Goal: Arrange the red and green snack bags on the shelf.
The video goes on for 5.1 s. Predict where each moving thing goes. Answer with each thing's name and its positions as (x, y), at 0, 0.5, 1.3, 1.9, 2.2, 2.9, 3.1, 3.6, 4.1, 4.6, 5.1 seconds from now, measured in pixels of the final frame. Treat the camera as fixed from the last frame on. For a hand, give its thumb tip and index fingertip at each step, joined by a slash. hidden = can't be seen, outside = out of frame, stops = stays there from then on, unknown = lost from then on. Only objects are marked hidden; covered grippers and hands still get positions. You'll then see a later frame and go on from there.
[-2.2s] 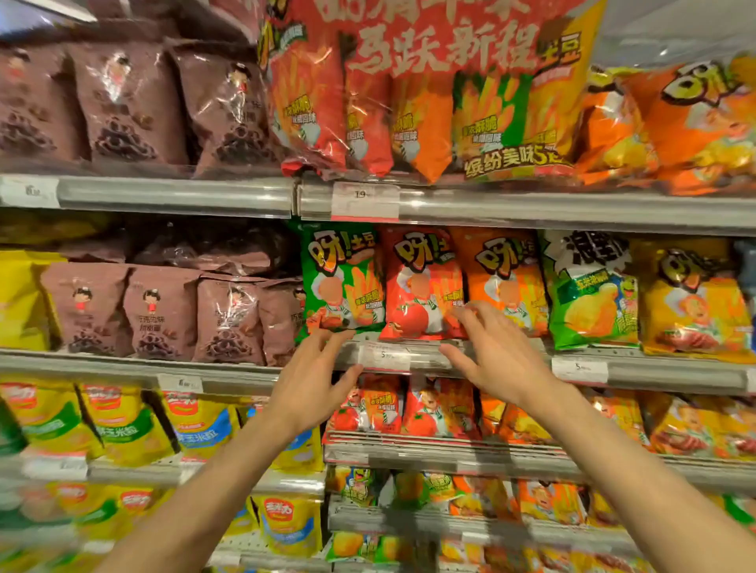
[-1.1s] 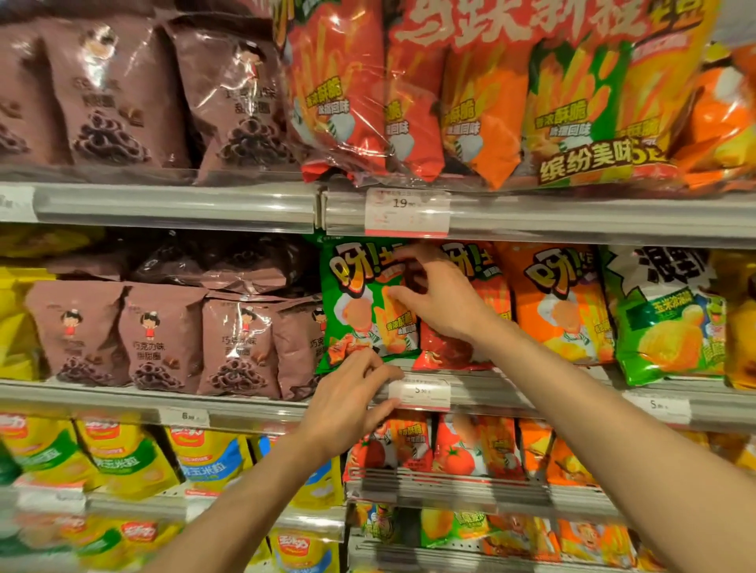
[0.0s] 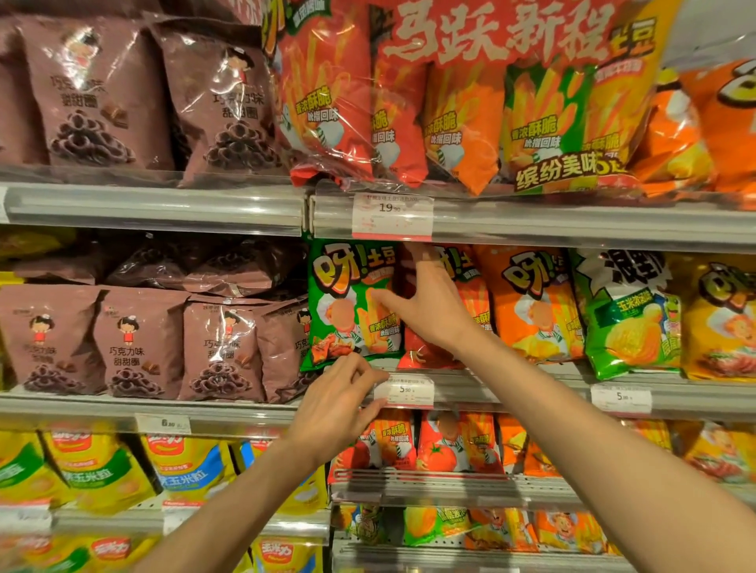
red tomato potato stick bag: (461, 295) (461, 295) (447, 306) (441, 306) (439, 306) (447, 305) stops
left hand: (384, 403)/(384, 377) (394, 402)/(393, 379) (393, 402)/(394, 378) (392, 402)/(394, 377) (391, 401)/(394, 375) (441, 486)/(423, 437) (502, 497)/(476, 454) (627, 435)/(598, 403) (595, 409)/(586, 381) (600, 409)/(591, 380) (604, 407)/(591, 380)
right hand: (376, 295)/(400, 279) (468, 306)/(497, 277) (446, 313)/(482, 269) (451, 314)/(471, 285) (457, 317)/(477, 285) (553, 504)/(566, 465) (634, 533)/(638, 487) outside (660, 411)/(653, 387) (624, 351)/(610, 312) (594, 323)/(587, 301)

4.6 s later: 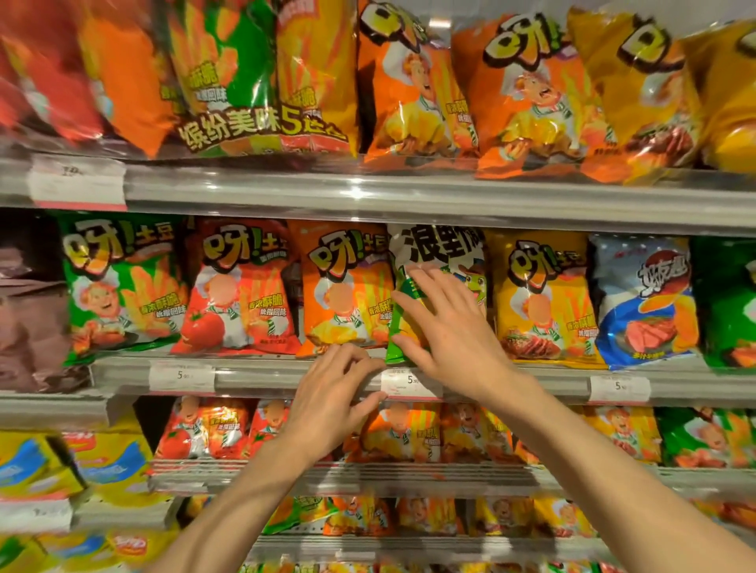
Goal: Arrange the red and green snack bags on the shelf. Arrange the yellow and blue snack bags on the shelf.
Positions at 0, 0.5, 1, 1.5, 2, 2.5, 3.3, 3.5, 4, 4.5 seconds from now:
left hand: (384, 394)/(381, 364) (383, 392)/(382, 365) (382, 393)/(382, 364) (381, 396)/(381, 366) (398, 394)/(394, 369) (399, 393)/(395, 368) (399, 398)/(393, 371) (388, 424)/(384, 394) (420, 519)/(406, 472) (589, 488)/(554, 448)
right hand: (395, 333)/(398, 292) (375, 304)/(381, 282) (370, 315)/(365, 278) (400, 299)/(394, 263) (463, 290)/(494, 255) (441, 306)/(461, 264) (440, 319)/(481, 276) (446, 398)/(477, 345) (539, 551)/(549, 502) outside/(743, 481)

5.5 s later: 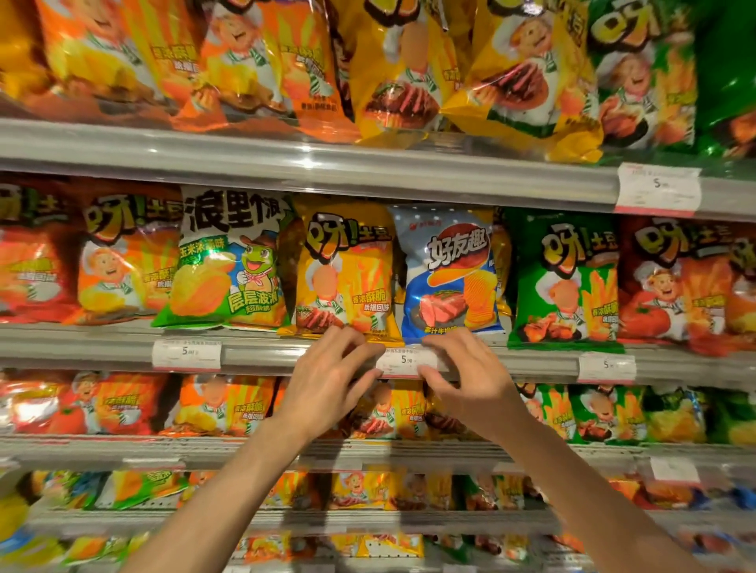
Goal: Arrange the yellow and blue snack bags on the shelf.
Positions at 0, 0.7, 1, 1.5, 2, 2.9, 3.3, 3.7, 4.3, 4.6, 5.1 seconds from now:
left hand: (377, 369)/(377, 347) (377, 369)/(378, 346) (377, 369)/(378, 347) (378, 370)/(379, 349) (388, 372)/(387, 351) (388, 375)/(385, 351) (383, 428)/(382, 385) (431, 483)/(413, 442) (623, 434)/(590, 401) (612, 387)/(597, 359) (589, 383)/(587, 356)
right hand: (423, 364)/(426, 341) (353, 271)/(378, 214) (361, 267)/(388, 212) (429, 270)/(429, 242) (444, 325)/(465, 259) (462, 336)/(494, 283) (472, 435)/(494, 397) (571, 500)/(581, 469) (753, 459)/(735, 426) (713, 397)/(703, 368) (635, 376)/(627, 353)

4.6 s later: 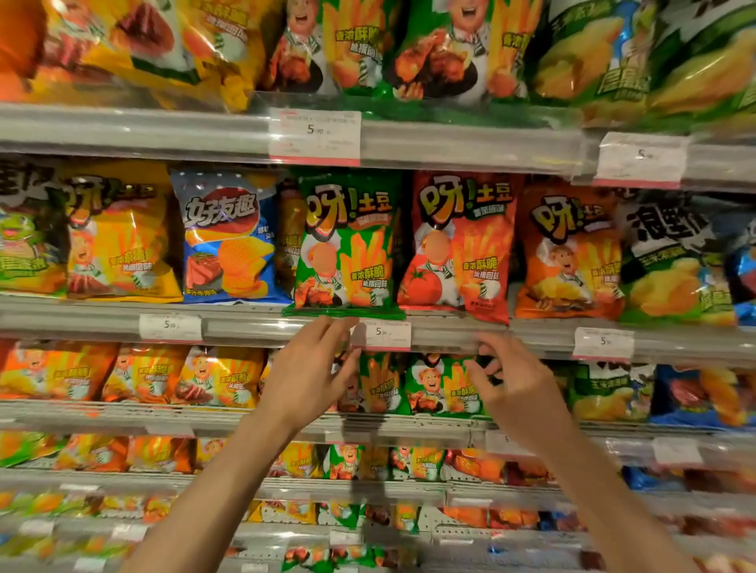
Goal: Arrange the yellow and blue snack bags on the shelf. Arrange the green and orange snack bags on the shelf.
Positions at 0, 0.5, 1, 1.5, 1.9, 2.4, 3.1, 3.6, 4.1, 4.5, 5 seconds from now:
left hand: (359, 352)/(356, 325) (353, 350)/(357, 323) (354, 345)/(358, 318) (353, 343)/(359, 314) (353, 344)/(359, 316) (370, 344)/(369, 322) (371, 341)/(368, 323) (372, 341)/(369, 322) (369, 346)/(367, 324) (370, 369)/(366, 338) (397, 477)/(385, 438)
right hand: (466, 364)/(470, 335) (402, 344)/(404, 321) (352, 252)/(380, 194) (343, 254)/(381, 187) (345, 253)/(379, 190) (472, 278)/(486, 244) (469, 282)/(500, 208) (456, 259)/(495, 190) (464, 293)/(502, 218) (472, 326)/(515, 281) (520, 501)/(538, 464)

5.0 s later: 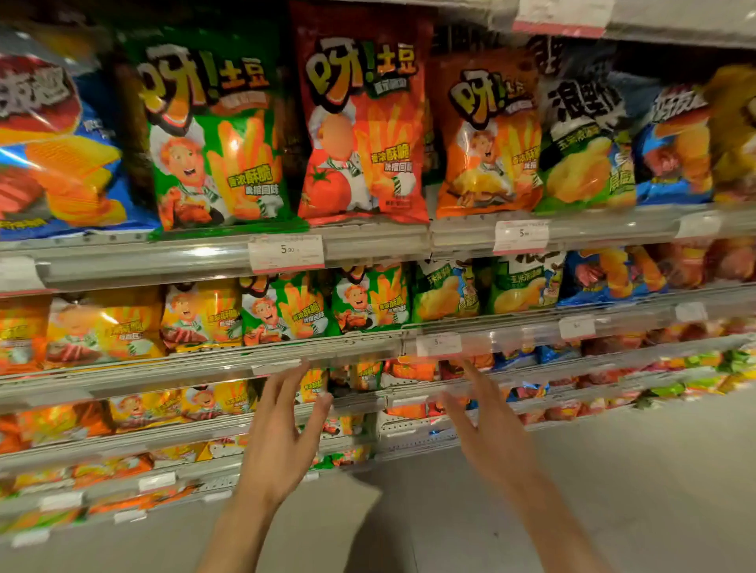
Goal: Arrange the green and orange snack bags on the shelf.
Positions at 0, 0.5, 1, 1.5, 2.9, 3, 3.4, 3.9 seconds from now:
green and white corn chip bag: (586, 144) (586, 144) (586, 144) (586, 144) (586, 144) (586, 144) (585, 144) (568, 139)
left hand: (326, 396)/(311, 361) (488, 355)/(463, 329) (529, 263)/(516, 233) (507, 247)/(503, 221) (511, 248)/(508, 222) (509, 251)/(510, 225) (517, 246)/(512, 218) (517, 245)/(512, 217)
right hand: (447, 394)/(463, 358) (608, 347)/(588, 335) (660, 267)/(648, 251) (549, 246)/(544, 224) (524, 140)/(542, 73) (561, 133)/(574, 78) (601, 182)/(623, 111) (576, 182)/(608, 104)

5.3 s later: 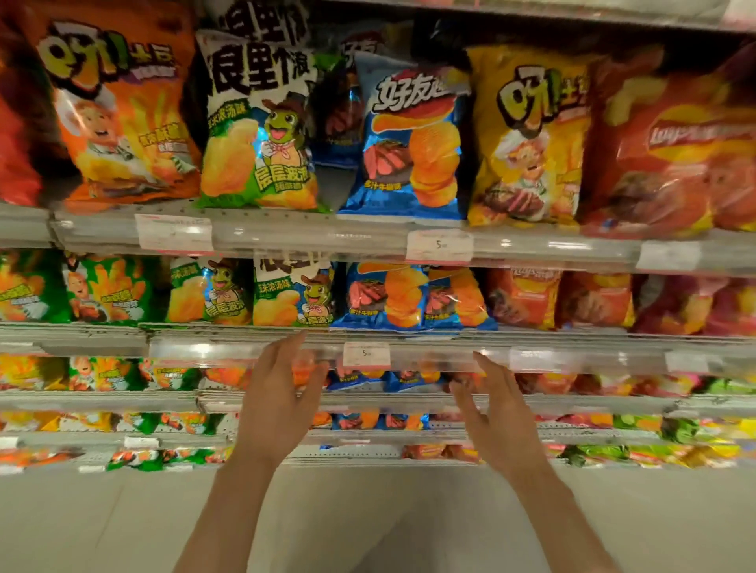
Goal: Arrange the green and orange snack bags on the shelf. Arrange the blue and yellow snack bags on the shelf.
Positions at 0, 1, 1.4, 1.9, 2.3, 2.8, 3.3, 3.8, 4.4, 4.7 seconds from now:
yellow potato stick bag: (530, 137) (530, 137) (530, 137) (530, 137) (530, 137) (518, 143) (510, 144) (512, 143) (513, 140) (518, 140)
left hand: (322, 365)/(306, 333) (419, 260)/(413, 231) (423, 253)/(416, 229) (422, 252)/(417, 231) (423, 252)/(417, 231) (420, 258)/(418, 229) (428, 256)/(420, 232) (425, 257)/(416, 232) (427, 263)/(419, 231) (420, 290)/(414, 255)
right hand: (456, 386)/(474, 352) (462, 266)/(460, 242) (469, 212)/(472, 184) (402, 172)/(436, 93) (418, 163)/(455, 91) (537, 143)/(555, 113) (532, 158)/(571, 121) (532, 157)/(560, 128) (534, 156)/(559, 130) (521, 250)/(560, 211)

